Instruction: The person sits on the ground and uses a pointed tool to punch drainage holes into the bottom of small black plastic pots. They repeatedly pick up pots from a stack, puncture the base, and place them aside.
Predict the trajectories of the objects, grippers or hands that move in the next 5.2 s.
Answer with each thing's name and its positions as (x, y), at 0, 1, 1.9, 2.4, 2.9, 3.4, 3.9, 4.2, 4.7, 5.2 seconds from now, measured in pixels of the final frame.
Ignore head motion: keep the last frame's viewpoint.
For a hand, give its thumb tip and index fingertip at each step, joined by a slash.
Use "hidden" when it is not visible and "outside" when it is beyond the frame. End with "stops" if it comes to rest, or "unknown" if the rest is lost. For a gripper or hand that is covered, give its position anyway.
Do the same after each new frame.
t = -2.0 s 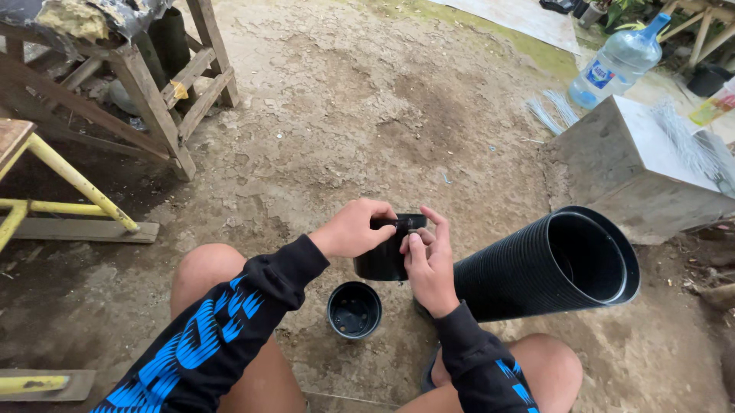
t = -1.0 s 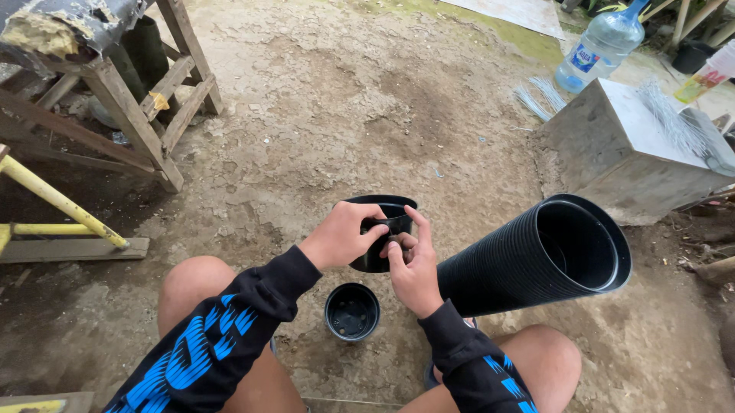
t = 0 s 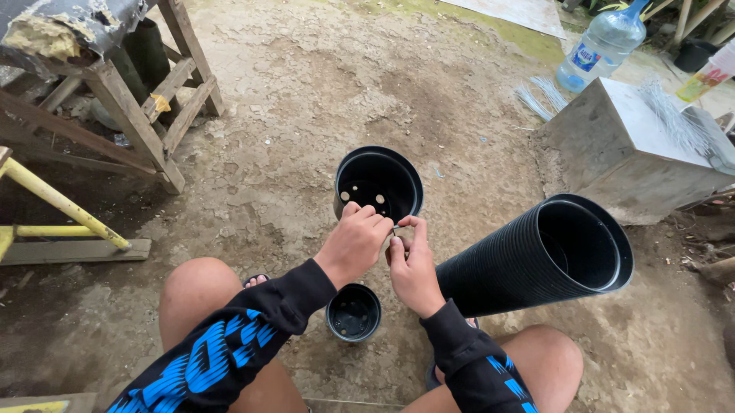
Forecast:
black plastic pot: (378, 189) (389, 183) (369, 196) (378, 226) (380, 232) (391, 246) (388, 259) (384, 242) (373, 226) (382, 226)
small pointed metal tool: (394, 231) (402, 229) (392, 229) hidden hidden hidden hidden hidden (399, 253) (400, 248)
left hand: (386, 236)/(386, 233) (396, 235)/(395, 234) (388, 227)/(381, 229) (389, 238)/(386, 231) (389, 251)/(390, 236) (352, 248)/(364, 227) (346, 241)/(354, 235) (357, 244)/(360, 238) (394, 261)/(390, 255) (396, 253)/(388, 249)
right hand: (394, 239)/(400, 225) (401, 232)/(407, 224) (395, 238)/(412, 224) (395, 237)/(395, 227) (394, 247)/(394, 246) (425, 256)/(424, 255) (431, 269)/(428, 268) (443, 253)/(443, 233) (400, 256)/(400, 244) (402, 252)/(403, 247)

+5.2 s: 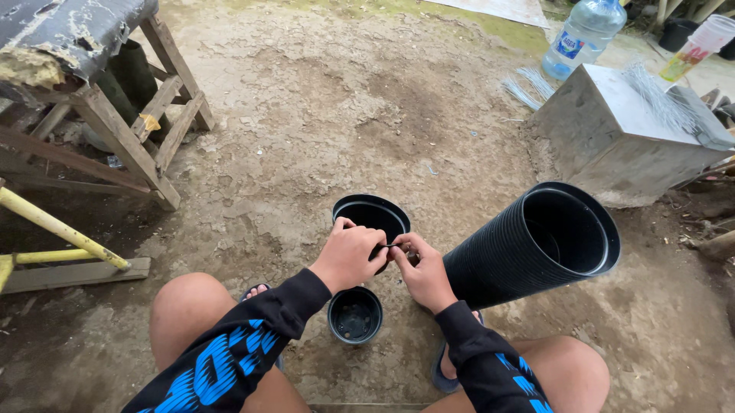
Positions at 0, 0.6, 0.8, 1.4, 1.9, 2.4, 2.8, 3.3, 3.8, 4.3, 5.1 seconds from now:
black plastic pot: (371, 227) (366, 225) (368, 231) (368, 231) (368, 231) (367, 204) (370, 200) (369, 196) (359, 199) (374, 220) (376, 217)
left hand: (386, 253)/(379, 249) (384, 236)/(376, 236) (385, 238)/(376, 236) (384, 240)/(376, 238) (384, 240)/(375, 239) (386, 243)/(381, 243) (389, 249)/(386, 246) (385, 248)/(381, 247) (377, 234)/(372, 236) (387, 247)/(383, 243) (367, 235)/(365, 226)
right hand: (393, 251)/(394, 246) (395, 251)/(404, 220) (396, 248)/(401, 219) (392, 249)/(397, 222) (391, 250)/(395, 221) (392, 249)/(394, 229) (395, 246)/(399, 233) (392, 242)/(396, 230) (387, 244)/(398, 233) (389, 247)/(389, 238) (417, 238)/(421, 216)

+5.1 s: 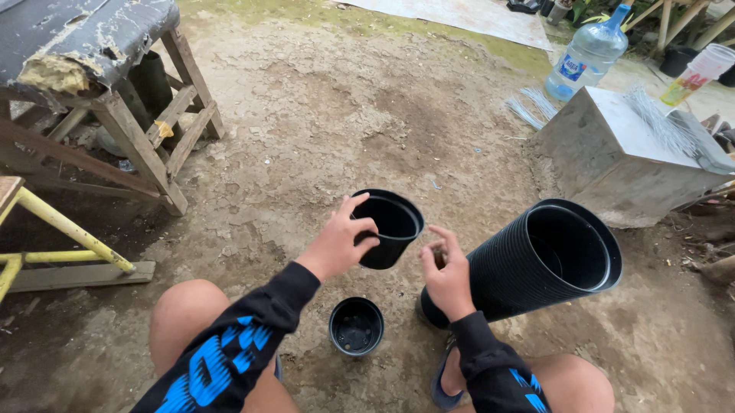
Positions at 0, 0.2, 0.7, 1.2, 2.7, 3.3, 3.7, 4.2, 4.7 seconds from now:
black plastic pot: (385, 227) (394, 222) (397, 214) (398, 214) (399, 220) (402, 223) (402, 220) (402, 218) (402, 212)
small pointed metal tool: hidden (402, 254) (414, 255) (417, 255) stops
left hand: (375, 245)/(373, 236) (389, 254)/(388, 246) (397, 252)/(392, 239) (398, 250)/(392, 224) (399, 252)/(388, 233) (400, 252)/(387, 228) (399, 252)/(386, 228) (399, 251)/(382, 238) (400, 252)/(390, 242)
right hand: (424, 250)/(429, 228) (400, 259)/(403, 243) (406, 251)/(407, 247) (408, 248)/(410, 244) stops

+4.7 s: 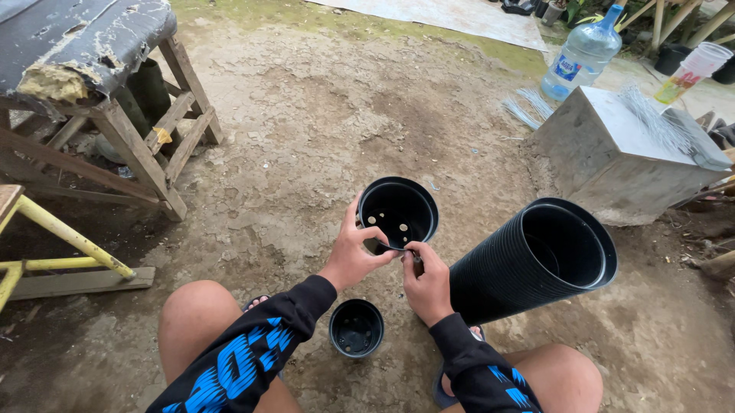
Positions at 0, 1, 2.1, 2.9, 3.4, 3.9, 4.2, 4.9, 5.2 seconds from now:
small pointed metal tool: (415, 259) (418, 263) (415, 260) (396, 243) stops
left hand: (395, 255)/(385, 245) (396, 255)/(391, 248) (394, 250)/(392, 244) (389, 241)/(383, 235) stops
right hand: (406, 252)/(408, 247) (408, 255)/(410, 249) (405, 255)/(411, 238) (397, 254)/(407, 226) (395, 253)/(406, 224) (395, 253)/(406, 224) (395, 252)/(406, 224) (395, 253)/(405, 224) (395, 253)/(403, 230)

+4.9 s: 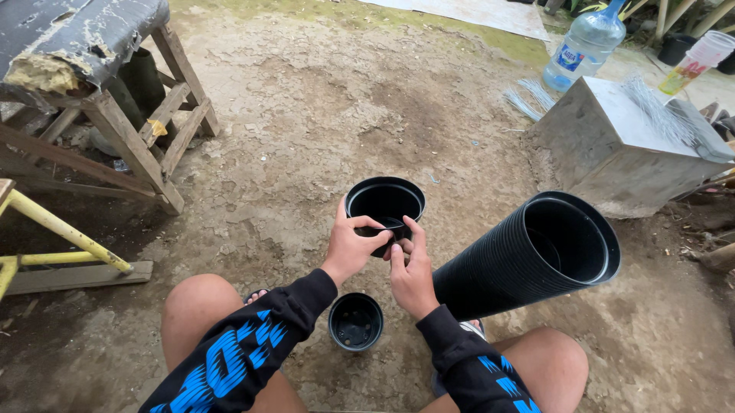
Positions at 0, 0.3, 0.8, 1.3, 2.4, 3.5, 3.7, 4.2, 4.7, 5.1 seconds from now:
black plastic pot: (385, 213) (384, 204) (388, 192) (387, 188) (605, 210) (576, 240) stops
black plastic pot: (356, 321) (356, 321) (356, 321) (356, 321) hidden (367, 299) (371, 261) (390, 247) (384, 242) (382, 241)
small pointed metal tool: (394, 240) (395, 239) (397, 236) (395, 233) hidden hidden (396, 258) (395, 243) stops
left hand: (387, 234)/(381, 229) (387, 235)/(383, 229) (392, 237)/(389, 233) (392, 236)/(389, 230) (570, 272)/(561, 254) (363, 286)/(370, 279) (367, 255)/(378, 248) (382, 238)/(382, 231) (383, 231)/(380, 227) (383, 231)/(380, 227)
right hand: (395, 247)/(405, 217) (395, 247)/(404, 224) (397, 241)/(404, 229) (398, 239)/(410, 226) (377, 307)/(377, 292) (398, 297)/(405, 277) (399, 267)/(404, 245) (397, 248)/(401, 224) stops

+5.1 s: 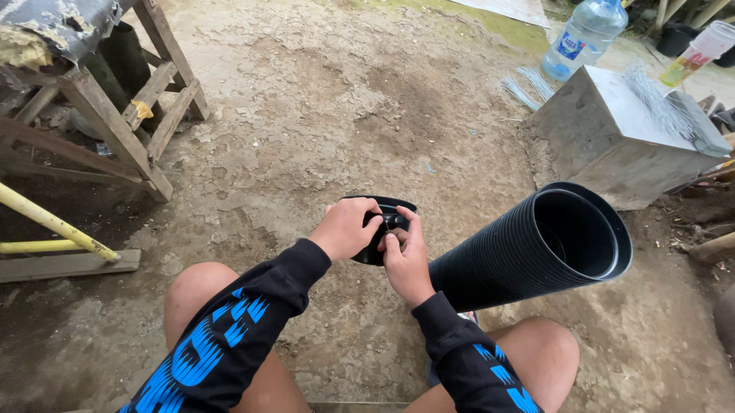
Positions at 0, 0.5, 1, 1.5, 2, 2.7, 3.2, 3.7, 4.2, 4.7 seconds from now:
black plastic pot: (378, 229) (378, 228) (379, 215) (382, 189) (379, 183) (374, 214) (381, 235) (385, 236) (387, 233) (362, 208)
small pointed metal tool: (387, 228) (388, 226) (389, 226) (391, 224) hidden hidden hidden hidden hidden (412, 230)
left hand: (380, 219)/(376, 215) (380, 219)/(375, 215) (380, 219)/(377, 218) (386, 225)/(385, 222) (382, 216)/(380, 214) (376, 217)/(375, 215) (368, 223)/(376, 215) (344, 215)/(352, 208) (344, 219)/(348, 215) (368, 222)/(367, 217)
right hand: (389, 236)/(397, 209) (389, 235)/(398, 208) (390, 234)/(397, 208) (392, 228)/(400, 216) (390, 227)/(406, 212) (388, 227)/(397, 207) (399, 236)/(398, 235) (420, 245)/(419, 245) (428, 241)/(425, 230) (416, 238)/(414, 213)

